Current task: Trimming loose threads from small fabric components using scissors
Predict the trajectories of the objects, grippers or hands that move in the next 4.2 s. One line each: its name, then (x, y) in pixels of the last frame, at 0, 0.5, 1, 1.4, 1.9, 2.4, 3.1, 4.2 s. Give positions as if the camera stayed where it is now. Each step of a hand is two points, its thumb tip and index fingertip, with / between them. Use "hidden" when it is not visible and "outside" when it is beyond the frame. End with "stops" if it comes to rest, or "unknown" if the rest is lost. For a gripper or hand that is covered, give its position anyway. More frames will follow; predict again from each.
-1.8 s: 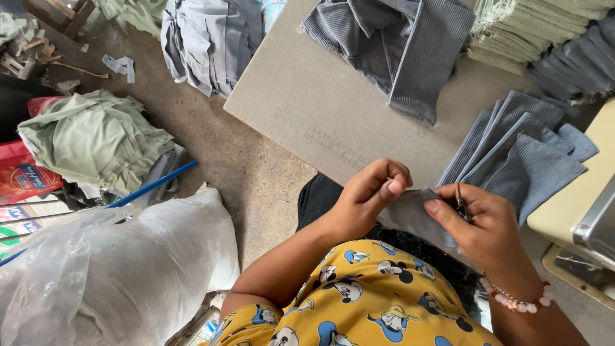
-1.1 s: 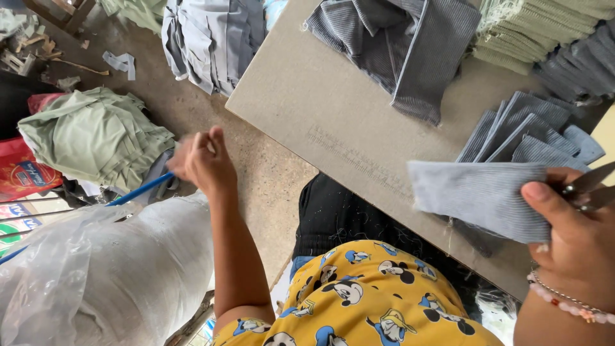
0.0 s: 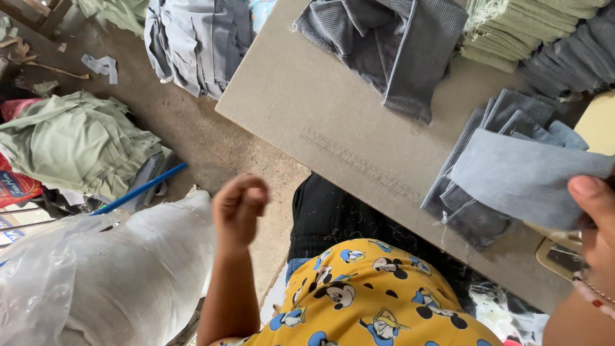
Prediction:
green-handled thread snips: hidden (583, 145) outside outside (586, 260) (529, 236) hidden (474, 170)
grey ribbed fabric cuff: (524, 180) (453, 195) (469, 184) (460, 203) (460, 203) (460, 203) (489, 197) (514, 153)
left hand: (258, 187)/(260, 190) (212, 154)/(228, 160) (467, 210)/(474, 195) outside (274, 164)/(276, 173) (112, 168)/(113, 177) (495, 174)/(500, 156) (388, 89)/(381, 66)
right hand: (584, 176)/(590, 144) (568, 146)/(573, 123) outside outside outside/(543, 208) (588, 257)/(513, 196) (481, 256)/(484, 245) (445, 201)/(477, 158)

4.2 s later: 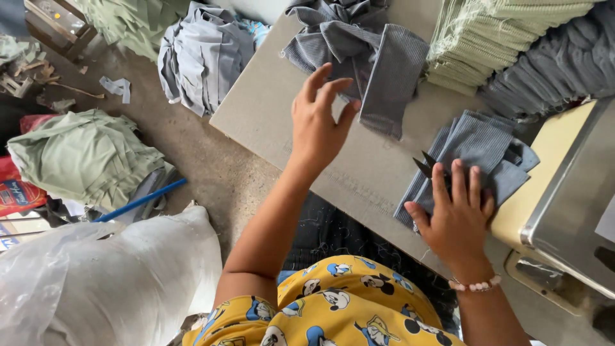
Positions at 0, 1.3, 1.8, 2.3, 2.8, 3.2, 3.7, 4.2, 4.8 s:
green-handled thread snips: (438, 177) (447, 181) (447, 181) (447, 181) (441, 169) (471, 120) (465, 137) (464, 144) (482, 141)
grey ribbed fabric cuff: (393, 81) (396, 93) (398, 91) (396, 89) (420, 96) (418, 118) (426, 131) (429, 142) (423, 134)
bunch of chained grey fabric pieces: (332, 46) (332, 46) (332, 46) (332, 46) (338, 34) (342, 24) (362, 23) (365, 31) (346, 54)
left hand: (358, 103)/(351, 83) (401, 56)/(400, 46) (395, 62)/(399, 33) (404, 59)/(398, 43) (416, 65)/(414, 53) (438, 93)/(436, 76) (429, 159)/(428, 141) (432, 165)/(432, 147) (442, 114)/(433, 109)
right hand: (413, 206)/(441, 166) (415, 235)/(432, 210) (367, 225)/(359, 219) (338, 266)/(334, 247) (442, 177)/(448, 176) (456, 127)/(463, 116) (448, 135)/(466, 131) (453, 140)/(462, 141) (453, 139)/(451, 124)

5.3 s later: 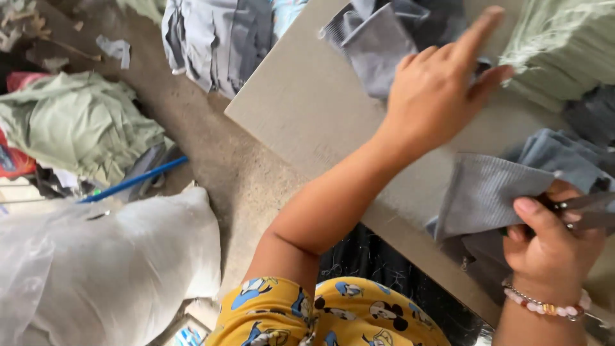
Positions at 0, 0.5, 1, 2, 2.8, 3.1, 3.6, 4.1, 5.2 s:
green-handled thread snips: (575, 210) (559, 210) (544, 210) (563, 205) (513, 211) (601, 214) (591, 222) (564, 217) (599, 216)
grey ribbed fabric cuff: (490, 194) (489, 200) (493, 184) (499, 186) (514, 167) (524, 205) (532, 189) (538, 186) (517, 198)
left hand: (508, 77)/(491, 12) (525, 167)/(527, 174) (532, 145)/(527, 139) (537, 146)/(539, 156) (539, 134)/(530, 139) (545, 162)/(564, 129) (535, 153)/(560, 118) (552, 177)/(541, 167) (552, 142)/(564, 114)
right hand: (524, 206)/(533, 202) (526, 203)/(531, 192) (506, 189)/(527, 217) (531, 187)/(562, 187) (478, 197)/(531, 180) (552, 198)/(583, 197) (542, 200)/(566, 195) (521, 192)/(518, 231) (560, 202)/(570, 200)

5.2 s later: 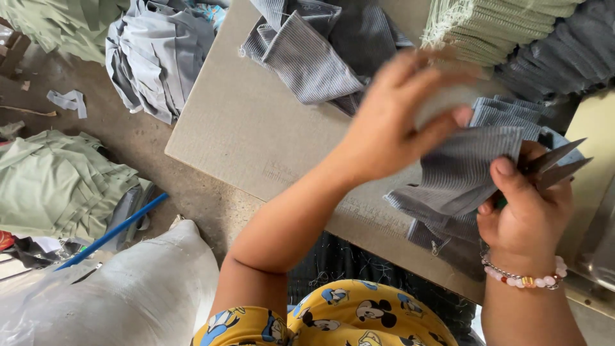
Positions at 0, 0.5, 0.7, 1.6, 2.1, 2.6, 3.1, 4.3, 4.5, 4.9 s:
green-handled thread snips: (538, 171) (542, 172) (549, 175) (527, 192) (516, 177) (514, 172) (515, 174) (492, 169) (505, 176) (544, 183)
grey ribbed fabric cuff: (461, 168) (454, 164) (455, 168) (450, 169) (447, 163) (449, 160) (449, 160) (441, 176) (447, 189) (466, 180)
left hand: (462, 113)/(469, 80) (466, 128)/(459, 136) (456, 133)/(453, 140) (466, 137)/(460, 145) (468, 130)/(467, 133) (466, 131)/(468, 132) (468, 132)/(474, 132) (472, 154)/(464, 157) (472, 169)/(471, 169) (474, 159)/(478, 158)
right hand: (500, 164)/(511, 159) (501, 161)/(511, 155) (504, 160)/(511, 155) (485, 171)/(497, 169) (483, 167)/(519, 156) (481, 160)/(516, 155) (482, 162)/(516, 155) (474, 169)/(495, 159) (492, 175)/(499, 165) (494, 170)/(498, 165)

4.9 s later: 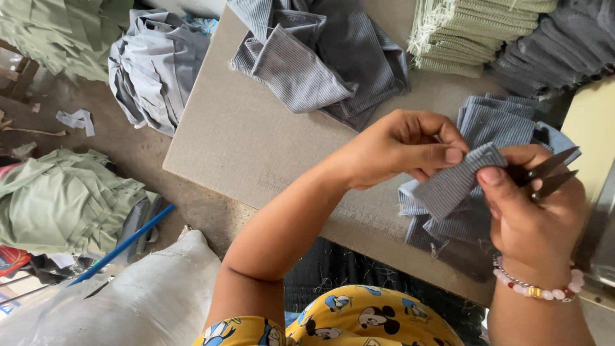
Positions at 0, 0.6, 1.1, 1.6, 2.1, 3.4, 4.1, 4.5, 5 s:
green-handled thread snips: (535, 180) (499, 176) (496, 175) (497, 178) (496, 177) (492, 175) (486, 173) (486, 181) (498, 169)
grey ribbed fabric cuff: (455, 181) (446, 163) (444, 162) (446, 163) (444, 163) (444, 162) (442, 167) (445, 171) (457, 168)
left hand: (459, 160)/(464, 159) (455, 133)/(450, 145) (456, 135)/(449, 145) (457, 135)/(449, 147) (454, 134)/(449, 144) (456, 135)/(450, 145) (455, 139)/(452, 147) (459, 143)/(454, 151) (462, 143)/(452, 155)
right hand: (483, 170)/(489, 164) (464, 166)/(499, 156) (463, 162)/(494, 156) (461, 167)/(494, 160) (462, 168)/(494, 159) (459, 168)/(491, 158) (459, 166)/(485, 165) (459, 171)/(485, 169) (477, 163)/(497, 155)

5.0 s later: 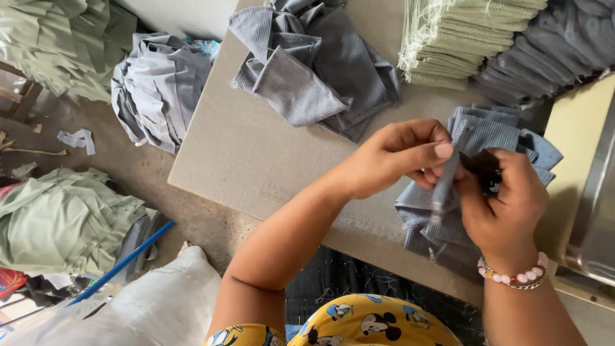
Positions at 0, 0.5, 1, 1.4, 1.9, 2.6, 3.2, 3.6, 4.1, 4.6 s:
green-handled thread snips: (485, 173) (495, 184) (473, 179) (471, 177) (471, 177) (470, 177) (472, 176) (472, 181) (483, 179) hidden
grey ribbed fabric cuff: (447, 173) (436, 169) (432, 172) (431, 171) (431, 171) (434, 176) (434, 176) (436, 183) (428, 179) (440, 171)
left hand: (448, 148)/(441, 160) (442, 157)/(432, 162) (437, 160)/(426, 163) (437, 159)/(425, 163) (436, 160)/(425, 162) (440, 165)/(428, 169) (446, 150)/(431, 166) (449, 159)/(438, 173) (446, 156)/(445, 162) (437, 139)/(438, 147)
right hand: (466, 168)/(483, 160) (469, 183)/(477, 174) (447, 183)/(470, 170) (447, 180)/(470, 168) (447, 180)/(471, 169) (447, 180)/(468, 167) (446, 181)/(471, 170) (452, 181)/(479, 178) (459, 177)/(483, 169) (455, 217)/(479, 210)

